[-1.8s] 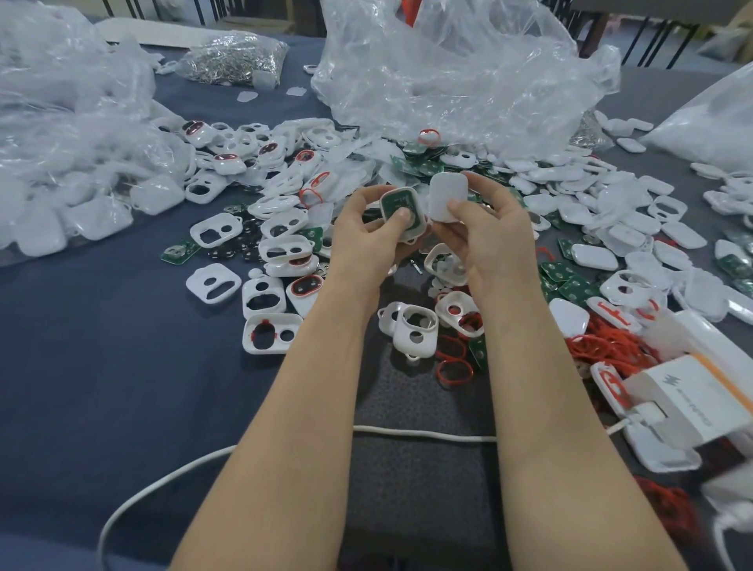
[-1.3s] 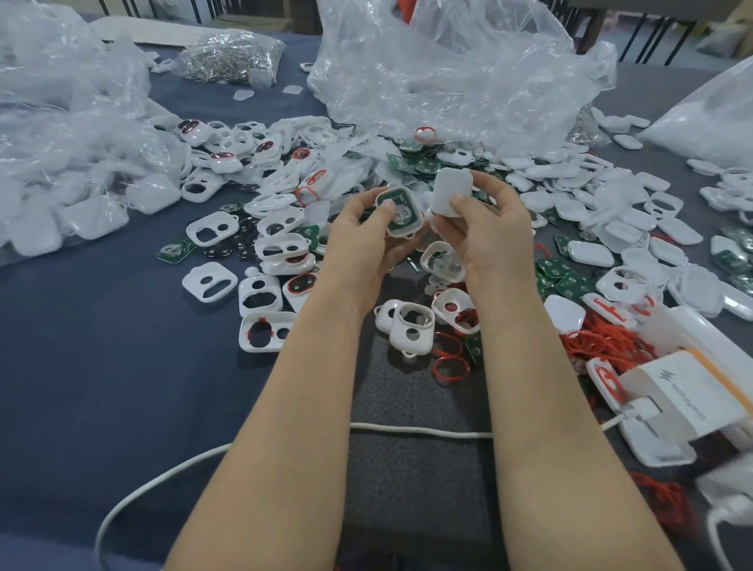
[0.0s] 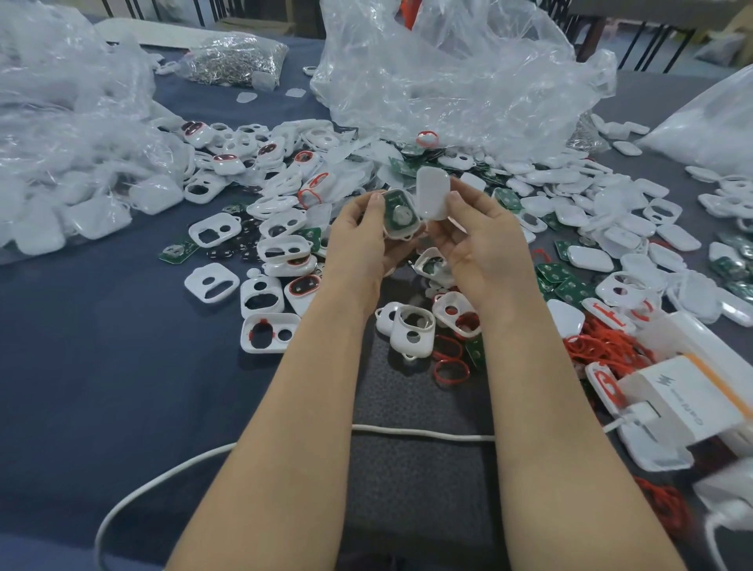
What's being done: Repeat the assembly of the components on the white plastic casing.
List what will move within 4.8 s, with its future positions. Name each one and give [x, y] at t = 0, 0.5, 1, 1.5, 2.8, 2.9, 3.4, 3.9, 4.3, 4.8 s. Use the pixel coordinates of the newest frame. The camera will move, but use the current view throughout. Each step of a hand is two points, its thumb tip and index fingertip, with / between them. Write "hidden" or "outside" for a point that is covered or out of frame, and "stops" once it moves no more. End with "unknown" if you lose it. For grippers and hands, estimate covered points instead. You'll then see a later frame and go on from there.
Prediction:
white plastic casing shell: [401, 214] [397, 215] [398, 222] [399, 221] [413, 233] [413, 235] [415, 236] [412, 226] [391, 219] [385, 213]
green circuit board: [400, 212] [395, 213] [398, 221] [402, 226] [413, 225] [413, 224] [415, 228] [410, 221] [389, 216] [381, 211]
white plastic back cover: [432, 193] [438, 218] hidden hidden hidden hidden hidden hidden [424, 242] [419, 249]
left hand: [381, 199]/[392, 199] [399, 215]/[394, 198] [379, 213]/[394, 201] [378, 210]/[401, 204] [388, 204]/[409, 213] [387, 204]/[408, 214] [406, 209]/[413, 212] [415, 230]/[417, 208] [393, 221]/[390, 200] [386, 218]/[382, 195]
right hand: [447, 198]/[441, 184] [458, 212]/[451, 201] [399, 219]/[401, 194] [407, 218]/[414, 205] [432, 209]/[421, 204] [432, 209]/[422, 204] [427, 210]/[418, 206] [424, 206]/[420, 202] [435, 237]/[434, 226] [431, 238]/[435, 225]

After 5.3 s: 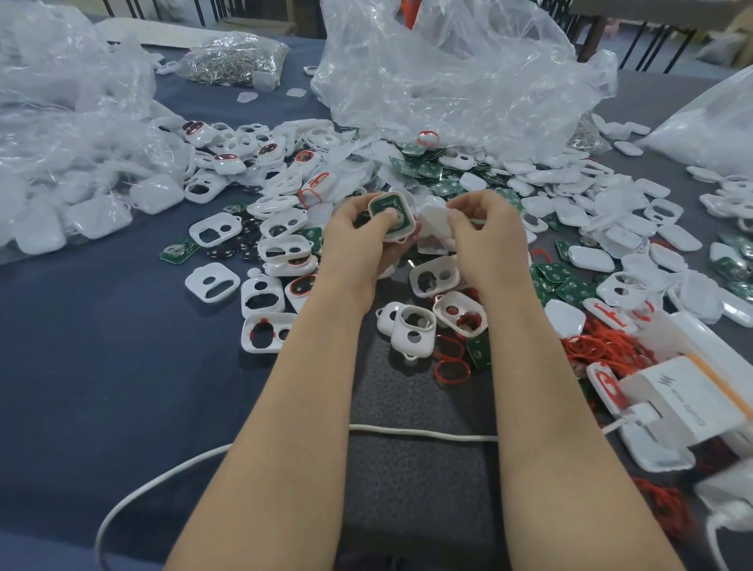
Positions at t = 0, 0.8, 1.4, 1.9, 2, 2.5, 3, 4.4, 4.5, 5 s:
white plastic back cover: [435, 220] [428, 194] [399, 213] [391, 207] [390, 206] [392, 208] [377, 203] [392, 207] [389, 207] [382, 214]
left hand: [392, 215]/[391, 201] [387, 213]/[397, 198] [376, 210]/[389, 197] [360, 204]/[376, 194] [362, 204]/[377, 189] [368, 201]/[385, 192] [378, 208]/[382, 196] [377, 201]/[390, 192] [375, 201]/[392, 194] [359, 201]/[394, 204]
right hand: [455, 209]/[448, 204] [435, 200]/[435, 194] [409, 209]/[412, 197] [382, 219]/[398, 192] [380, 215]/[392, 186] [386, 215]/[384, 201] [382, 211]/[382, 199] [390, 214]/[397, 197] [389, 213]/[395, 202] [387, 227]/[381, 208]

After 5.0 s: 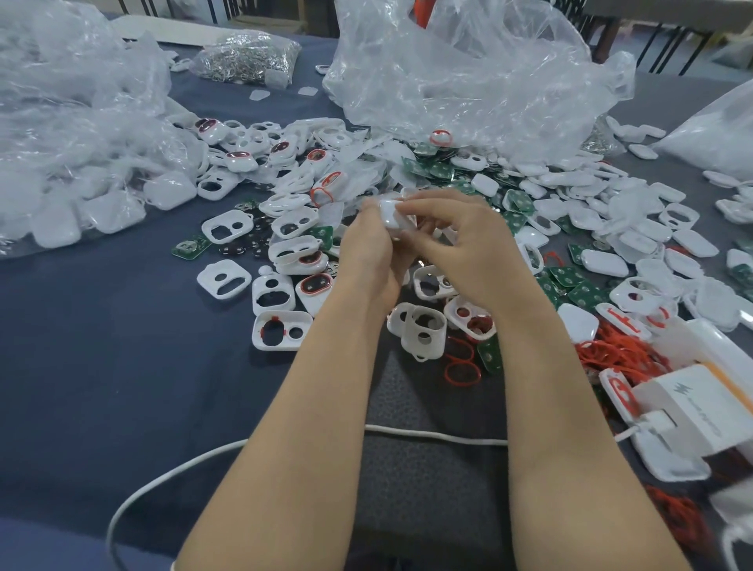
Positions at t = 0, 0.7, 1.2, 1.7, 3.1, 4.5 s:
white plastic casing shell: [392, 219] [388, 227] [407, 231] [406, 225] [406, 227] [416, 236]
green circuit board: hidden hidden [407, 230] [406, 225] [455, 192] [415, 230]
white plastic back cover: [394, 214] [387, 220] [473, 195] hidden hidden hidden
left hand: [371, 201]/[406, 204] [386, 214]/[412, 208] [381, 193]/[427, 213] [417, 219]/[433, 214] [413, 217]/[426, 210] [403, 212]/[430, 212]
right hand: [399, 228]/[393, 208] [397, 221]/[393, 209] [503, 187]/[479, 200] [455, 204]/[444, 195] [464, 186]/[469, 174] [426, 215]/[412, 205]

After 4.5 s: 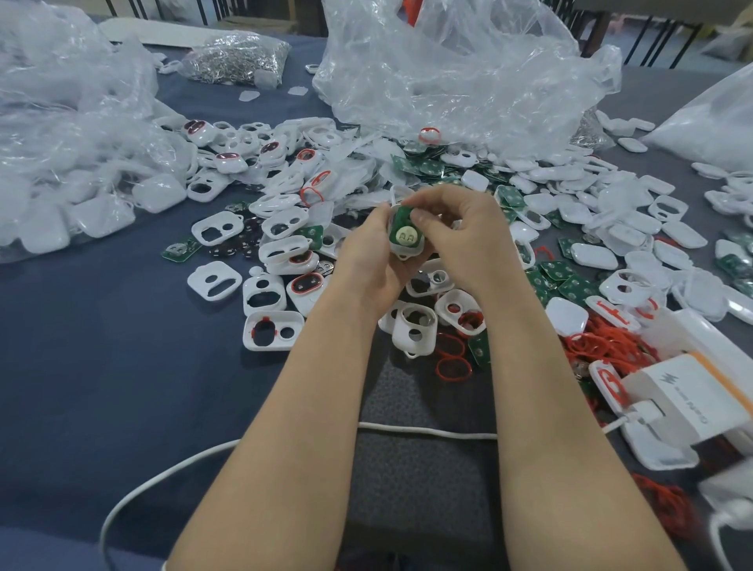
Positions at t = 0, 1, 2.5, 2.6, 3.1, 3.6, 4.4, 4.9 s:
white plastic casing shell: [406, 233] [414, 224] [393, 215] [391, 216] [393, 220] [390, 217] [405, 206] [415, 200]
green circuit board: [405, 227] [412, 219] [393, 212] [392, 212] [391, 216] [385, 210] [405, 200] [414, 195]
left hand: [393, 209]/[420, 209] [421, 215]/[441, 210] [390, 208]/[420, 204] [390, 206]/[414, 207] [376, 197]/[416, 198] [394, 209]/[409, 197] [408, 200]/[421, 183] [411, 202]/[429, 213]
right hand: [415, 212]/[400, 202] [423, 203]/[434, 188] [412, 203]/[410, 203] [398, 212]/[402, 198] [395, 222]/[399, 209] [395, 223]/[394, 205] [405, 217]/[413, 221] [415, 209]/[424, 213]

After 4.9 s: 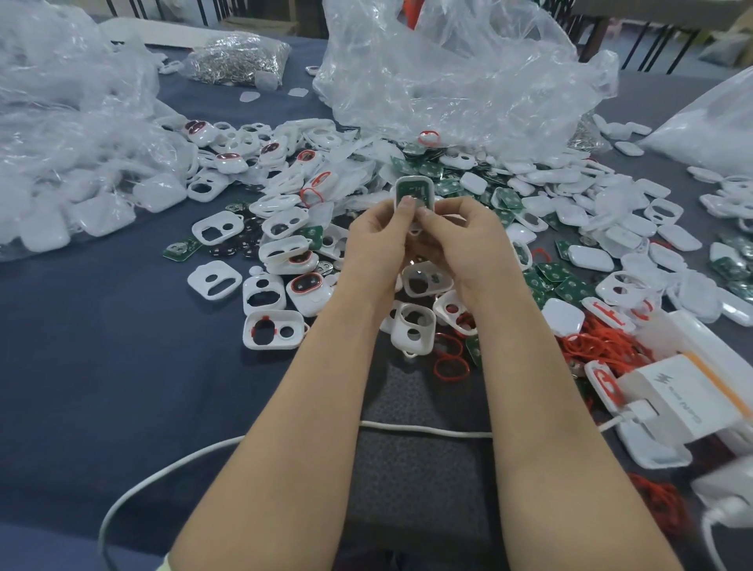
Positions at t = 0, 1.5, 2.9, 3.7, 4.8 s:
white plastic casing shell: [414, 201] [414, 212] [391, 210] [410, 231] [405, 223]
green circuit board: [413, 197] [413, 207] [388, 207] hidden [405, 222]
white plastic back cover: hidden hidden [452, 220] [416, 226] [442, 198]
left hand: [411, 203]/[428, 214] [412, 216]/[416, 191] [393, 212]/[389, 191] [378, 195]/[420, 209] [368, 193]/[410, 208]
right hand: [414, 211]/[423, 214] [423, 207]/[430, 208] [442, 229]/[473, 197] [425, 204]/[411, 191] [443, 207]/[455, 180]

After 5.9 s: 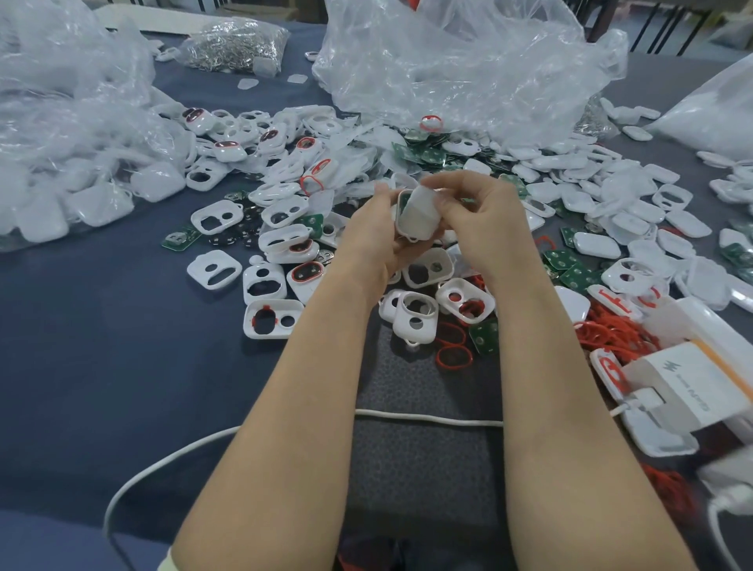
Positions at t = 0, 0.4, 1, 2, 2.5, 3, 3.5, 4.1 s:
white plastic casing shell: [412, 215] [414, 221] [404, 211] [419, 200] [420, 190] [416, 188] [414, 196] [415, 200]
white plastic back cover: [420, 213] [415, 219] [404, 206] [419, 197] [421, 188] [417, 186] hidden hidden
left hand: [388, 187]/[421, 199] [397, 210]/[411, 202] [391, 218]/[407, 194] [409, 196]/[418, 175] [423, 204]/[409, 194] [394, 190]/[399, 189] [394, 188]/[394, 186] [401, 191]/[402, 191]
right hand: [440, 194]/[421, 181] [423, 198]/[422, 192] [396, 217]/[404, 185] [433, 187]/[422, 192] [424, 196]/[419, 190] [428, 180]/[428, 178] [413, 202]/[418, 183] [412, 208]/[405, 207]

